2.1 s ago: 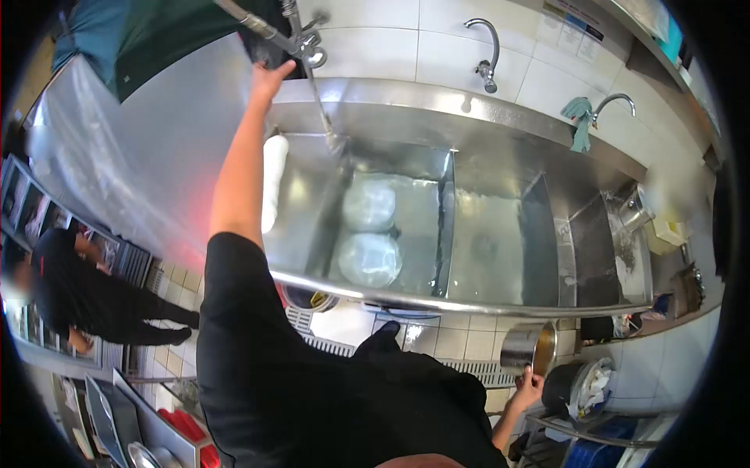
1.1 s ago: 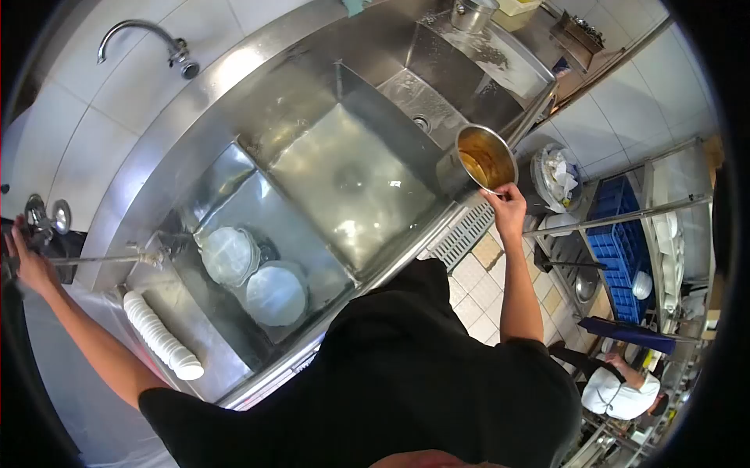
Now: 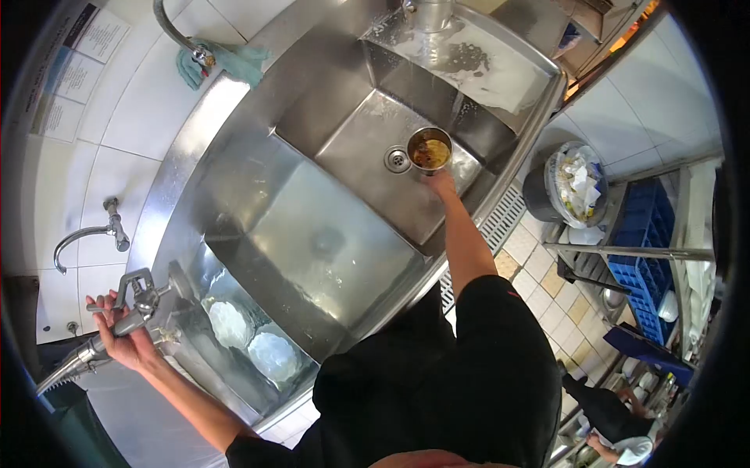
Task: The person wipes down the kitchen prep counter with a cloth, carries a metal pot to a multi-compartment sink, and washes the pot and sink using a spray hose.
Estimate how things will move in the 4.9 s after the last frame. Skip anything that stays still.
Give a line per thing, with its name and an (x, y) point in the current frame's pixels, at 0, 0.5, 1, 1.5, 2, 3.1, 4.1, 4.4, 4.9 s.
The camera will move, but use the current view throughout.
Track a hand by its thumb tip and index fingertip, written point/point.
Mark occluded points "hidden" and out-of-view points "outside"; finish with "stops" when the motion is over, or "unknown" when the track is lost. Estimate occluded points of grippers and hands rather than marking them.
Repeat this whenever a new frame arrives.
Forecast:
spray hose nozzle with grey grip: (141, 307) (133, 293) (141, 305) (146, 319) (141, 323) (149, 331) (159, 345) (150, 327) (160, 340)
left hand: (97, 319)/(92, 295) (83, 304)/(80, 289) (91, 310)/(85, 299) (96, 314)/(94, 311) (93, 316)/(92, 316) (99, 327)/(102, 327) (110, 335)/(108, 334) (102, 324)/(104, 324) (108, 331)/(107, 331)
right hand: (425, 181)/(434, 175) (429, 252)/(430, 250) stops

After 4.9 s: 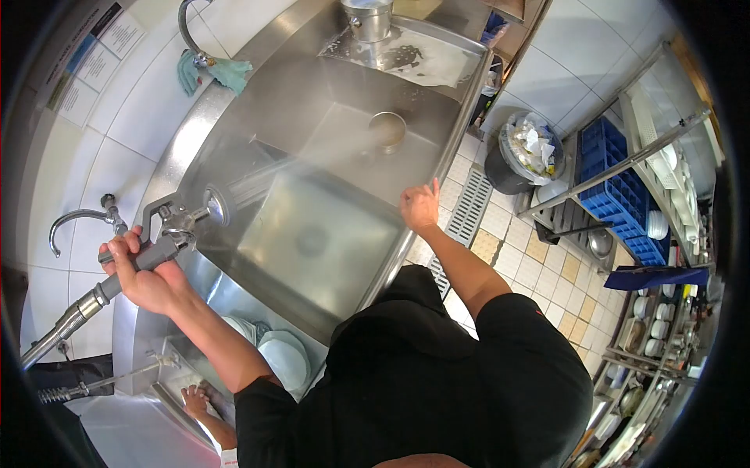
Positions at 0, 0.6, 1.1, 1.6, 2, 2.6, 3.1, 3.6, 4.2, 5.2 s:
small steel pot: (387, 132) (387, 132) (387, 132) (387, 132) (387, 132) (386, 130) (367, 142) stops
spray hose nozzle with grey grip: (173, 234) (167, 230) (170, 231) (168, 233) (159, 228) (140, 260) (153, 245) (166, 222) stops
left hand: (112, 245)/(111, 247) (108, 247)/(108, 249) (109, 249)/(108, 251) (108, 248)/(108, 250) (102, 247)/(110, 247) (97, 258)/(106, 265) (103, 248)/(112, 249) (114, 235)/(115, 239) stops
right hand: (406, 197)/(407, 198) (407, 198)/(407, 200) (406, 198)/(406, 199) (403, 196)/(403, 194) (397, 157)/(395, 156) (394, 141)/(400, 143) (403, 125)/(405, 125) (412, 185)/(412, 183) stops

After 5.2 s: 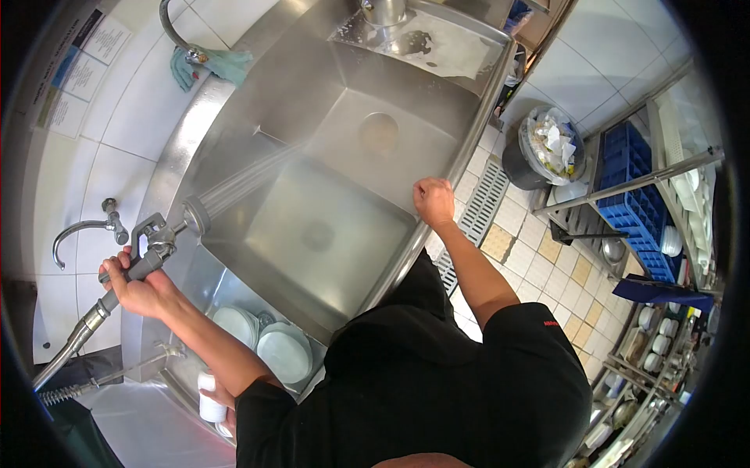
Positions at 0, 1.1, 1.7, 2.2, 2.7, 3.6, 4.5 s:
spray hose nozzle with grey grip: (159, 242) (162, 245) (161, 243) (163, 248) (173, 254) (162, 246) (166, 249)
left hand: (106, 260)/(109, 267) (107, 262)/(111, 270) (108, 262)/(111, 269) (109, 263)/(113, 269) (118, 275)/(121, 280) (108, 267)/(114, 273) (111, 268)/(115, 273)

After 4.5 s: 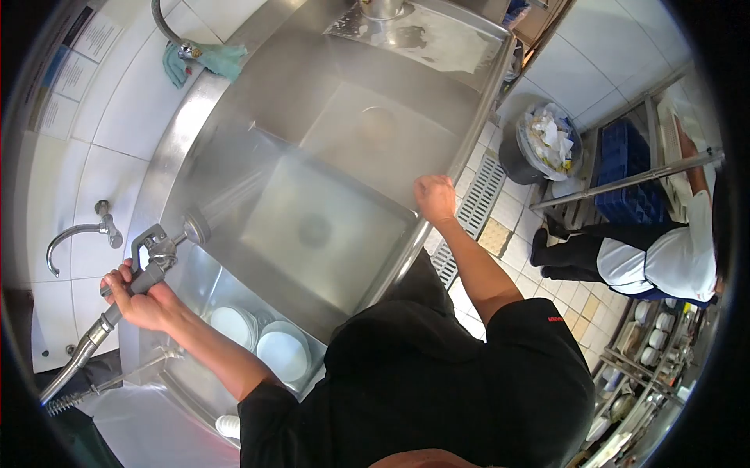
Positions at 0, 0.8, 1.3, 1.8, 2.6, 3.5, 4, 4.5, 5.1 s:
small steel pot: (376, 126) (376, 126) (376, 126) (377, 137) (400, 144) (396, 143) (397, 127) (411, 122) (401, 138)
spray hose nozzle with grey grip: (162, 254) (165, 258) (151, 253) (135, 286) (151, 285) (150, 292) (156, 289) (158, 289) (164, 291)
left hand: (106, 276)/(111, 282) (111, 280)/(114, 284) (97, 276)/(100, 267) (92, 297)/(96, 287) (107, 294)/(108, 285) (110, 302)/(109, 288) (113, 303)/(111, 289) (115, 302)/(113, 288) (119, 301)/(116, 291)
right hand: (420, 184)/(422, 187) (419, 185)/(420, 187) (403, 159)/(407, 159) (386, 155)/(389, 154) (418, 149)/(421, 150) (418, 145)/(420, 144) (407, 114)/(408, 116) (409, 121)/(410, 118) (419, 125)/(422, 124)

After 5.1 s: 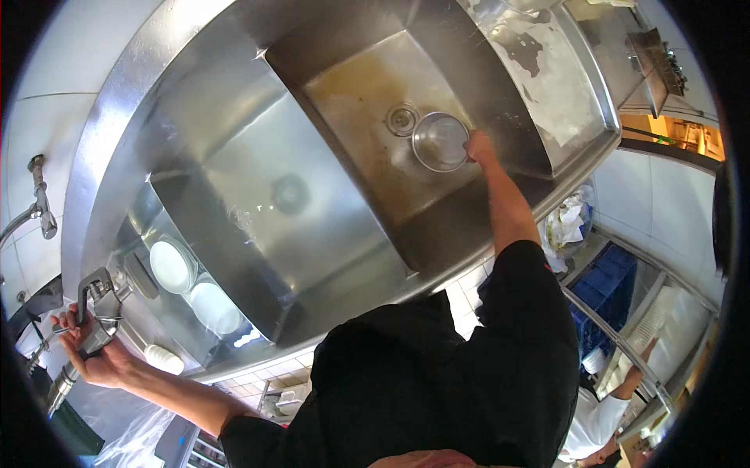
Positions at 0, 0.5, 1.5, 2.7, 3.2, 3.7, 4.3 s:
small steel pot: (439, 142) (426, 129) stops
spray hose nozzle with grey grip: (107, 308) (101, 310) (115, 342) (117, 330) (118, 333) (111, 327) (92, 303)
left hand: (66, 338)/(59, 319) (59, 338)/(51, 320) (67, 372)/(58, 359) (71, 369)/(60, 347) (72, 374)/(62, 354) (64, 362)/(55, 344) (48, 349)/(42, 334)
right hand: (467, 140)/(469, 140) (452, 145)/(454, 149) (441, 258)/(448, 255) stops

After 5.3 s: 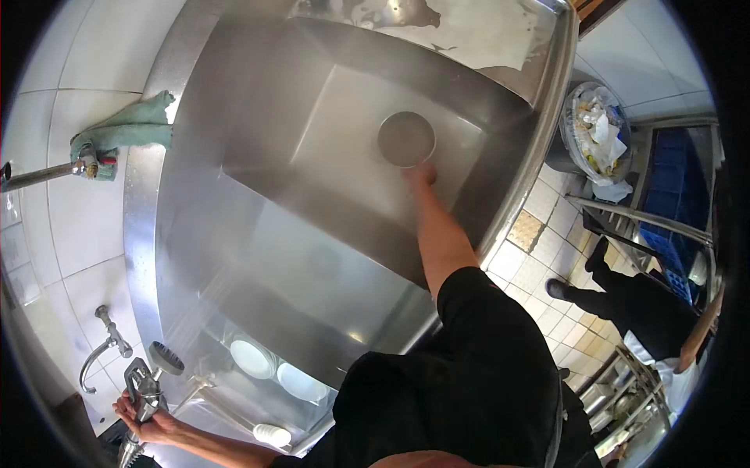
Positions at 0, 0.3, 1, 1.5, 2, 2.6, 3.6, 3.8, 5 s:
left hand: (120, 409)/(117, 403) (123, 411)/(118, 402) (129, 421)/(123, 413) (128, 418)/(124, 412) (126, 419)/(123, 413) (124, 417)/(124, 412) stops
right hand: (414, 157)/(414, 162) (405, 172)/(401, 174) (394, 303)/(395, 302) (397, 301)/(400, 303) stops

